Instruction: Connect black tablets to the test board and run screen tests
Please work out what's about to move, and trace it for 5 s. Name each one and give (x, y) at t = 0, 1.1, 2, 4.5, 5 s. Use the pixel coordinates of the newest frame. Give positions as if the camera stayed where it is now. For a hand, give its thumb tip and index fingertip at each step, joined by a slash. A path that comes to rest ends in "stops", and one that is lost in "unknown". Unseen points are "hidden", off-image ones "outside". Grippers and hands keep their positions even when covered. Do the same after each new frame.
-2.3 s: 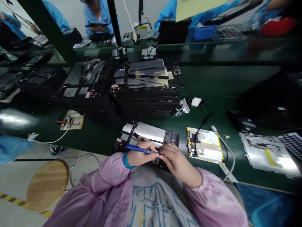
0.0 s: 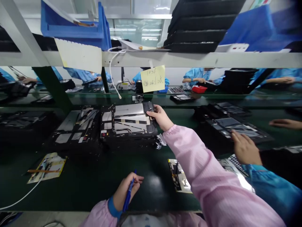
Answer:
black tablet: (128, 119) (174, 177) (139, 188) (140, 210) (127, 216)
blue pen: (129, 192) (125, 191) (103, 189) outside outside
left hand: (141, 183)/(137, 185) (139, 178)/(137, 178) (111, 175)/(109, 176) outside/(110, 218) (104, 212)/(99, 211)
right hand: (146, 112)/(149, 107) (201, 165)/(197, 156) (161, 179)/(163, 166) (159, 185)/(146, 185) unknown

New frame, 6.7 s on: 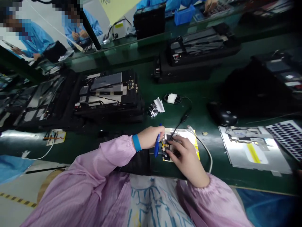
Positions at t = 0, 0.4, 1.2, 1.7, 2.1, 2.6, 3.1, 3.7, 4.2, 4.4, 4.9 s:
blue pen: (157, 143) (162, 146) (164, 149) (162, 148) (154, 140) (158, 159) (156, 153) (156, 153) (136, 147) (104, 144) (97, 146)
yellow-edged test board: (180, 144) (181, 145) (182, 145) (180, 145) (178, 145) (178, 148) (179, 147) (179, 146) (179, 147) (176, 149) (170, 153)
left hand: (162, 138)/(160, 139) (163, 139)/(162, 140) (162, 140)/(164, 143) (162, 141)/(164, 143) (163, 135)/(158, 136) (169, 153)/(163, 152) (159, 145)/(157, 148) (157, 147)/(157, 148) (144, 141)/(137, 142) (111, 137)/(106, 139) (100, 140)/(95, 142)
right hand: (168, 149)/(168, 142) (164, 152)/(167, 142) (164, 155)/(166, 142) (161, 156)/(162, 142) (168, 154)/(169, 147) (172, 155)/(173, 155) (173, 153)/(171, 150) (171, 154)/(168, 148) (176, 158)/(167, 149) (179, 155)/(172, 143) (168, 154)/(167, 136)

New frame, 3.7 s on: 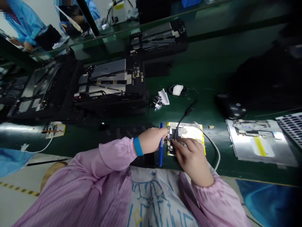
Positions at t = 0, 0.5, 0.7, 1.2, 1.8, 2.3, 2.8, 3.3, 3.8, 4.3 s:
black tablet: (131, 145) (131, 145) (131, 145) (131, 153) (126, 147) (128, 150) (128, 149) (125, 153) (126, 151) (127, 148)
blue pen: (161, 146) (140, 140) (106, 137) (98, 139) (87, 139) (90, 139) (89, 139) (86, 136) stops
yellow-edged test board: (185, 139) (184, 140) (182, 142) (174, 146) (154, 152) stops
left hand: (161, 140)/(162, 141) (149, 134)/(141, 134) (114, 130)/(108, 132) (101, 133)/(96, 135) (96, 129)/(93, 133) (98, 130)/(94, 134) (97, 131)/(95, 134) (90, 131)/(92, 133) (95, 131)/(92, 132) (97, 132)/(92, 131)
right hand: (176, 147)/(172, 141) (180, 151)/(171, 142) (184, 148)/(177, 136) (173, 147)/(172, 129) (127, 171)/(122, 163) (119, 162)/(116, 148) (109, 164)/(104, 149) (97, 132)/(100, 133) (132, 138)/(133, 140) (127, 169)/(119, 171)

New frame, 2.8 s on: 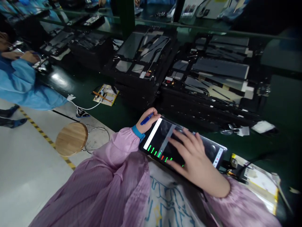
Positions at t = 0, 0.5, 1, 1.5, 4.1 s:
black tablet: (182, 150) (178, 153) (177, 151) (178, 149) (177, 146)
blue pen: (147, 119) (146, 114) stops
right hand: (168, 157)/(167, 139) (162, 117)/(160, 119) (238, 151)/(234, 153) (224, 184)/(222, 183) (191, 159)/(187, 160)

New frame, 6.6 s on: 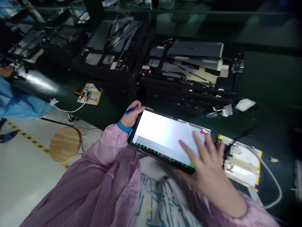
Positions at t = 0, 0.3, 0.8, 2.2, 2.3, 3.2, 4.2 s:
black tablet: (169, 140) (168, 140) (169, 139) (165, 134) (165, 133) (169, 135) (171, 138)
blue pen: (132, 110) (132, 111) (131, 110) (131, 102) (132, 102) (135, 108) (132, 110)
gray USB cable: (274, 180) (274, 180) (274, 180) (232, 150) (230, 151) (218, 149) (246, 202)
left hand: (145, 107)/(138, 108) (145, 108)/(138, 108) (146, 107)/(138, 108) (147, 101)/(136, 101) (148, 101)/(136, 100) (151, 102)/(140, 104) (149, 102)/(139, 106)
right hand: (179, 163)/(179, 142) (167, 161)/(158, 151) (168, 161)/(165, 154) (222, 147)/(214, 152) (221, 148)/(214, 153) (213, 146)/(205, 150) (212, 154)/(205, 150)

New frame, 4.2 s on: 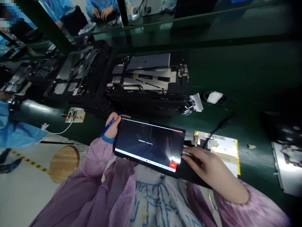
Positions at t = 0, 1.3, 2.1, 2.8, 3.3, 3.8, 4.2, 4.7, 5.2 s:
gray USB cable: (210, 201) (227, 209) (237, 180) (243, 159) stops
short black adapter cable: (215, 131) (215, 131) (215, 129) (208, 127) (209, 125) (210, 125) (200, 130) stops
right hand: (184, 156)/(181, 152) (208, 152)/(211, 137) (211, 156)/(216, 157) (188, 152)/(188, 143) (198, 150)/(199, 140) (212, 159)/(218, 150) (185, 161)/(182, 157) (184, 158)/(181, 154) (183, 156)/(179, 154)

